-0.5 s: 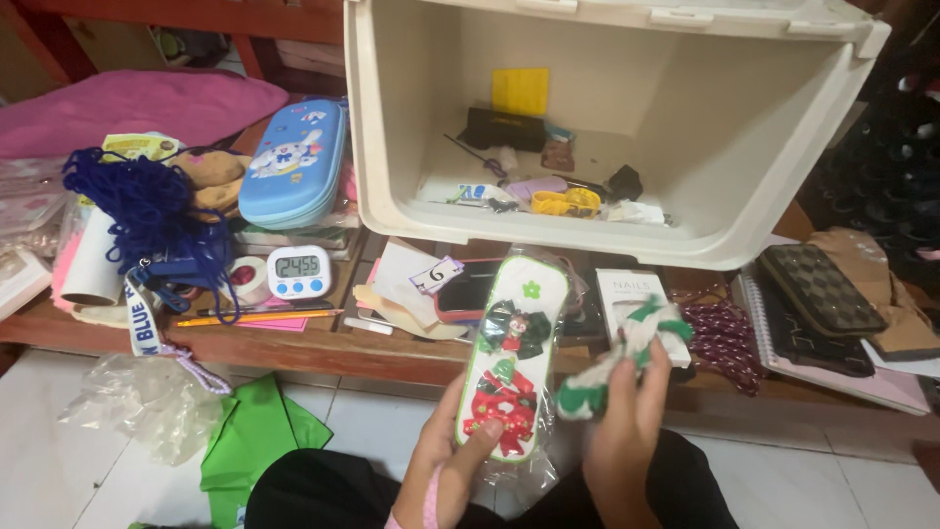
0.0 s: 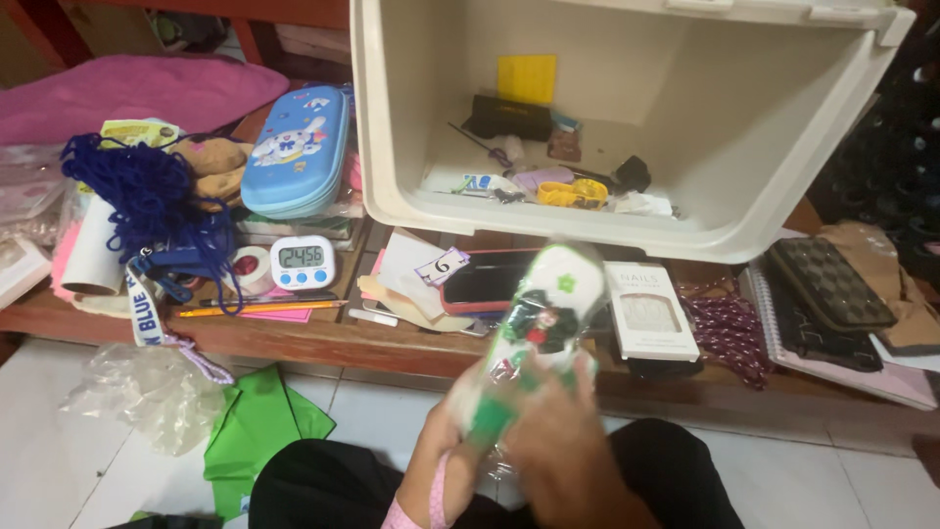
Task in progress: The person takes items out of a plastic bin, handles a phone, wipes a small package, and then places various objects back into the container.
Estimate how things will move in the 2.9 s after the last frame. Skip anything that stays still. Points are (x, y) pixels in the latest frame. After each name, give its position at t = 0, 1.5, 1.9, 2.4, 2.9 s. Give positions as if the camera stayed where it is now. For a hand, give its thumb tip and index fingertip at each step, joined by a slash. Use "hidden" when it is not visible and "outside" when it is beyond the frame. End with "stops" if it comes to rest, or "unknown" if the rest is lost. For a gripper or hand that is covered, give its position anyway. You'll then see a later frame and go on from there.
packaged card of red and dark green hair bows: (532, 341) (522, 274) stops
green and white cloth: (507, 400) (630, 304) (534, 446) (503, 451) (560, 471)
packaged card of red and gold hair clips: hidden (523, 429) (517, 413) (474, 433) (475, 402)
left hand: (499, 418)/(507, 371) (477, 264)/(461, 251) (508, 430)/(510, 427) (500, 448)/(494, 453) (452, 434)/(439, 380)
right hand: (522, 439)/(513, 440) (591, 301)/(625, 283) (525, 463)/(526, 434) (513, 469)/(506, 447) (561, 475)/(564, 458)

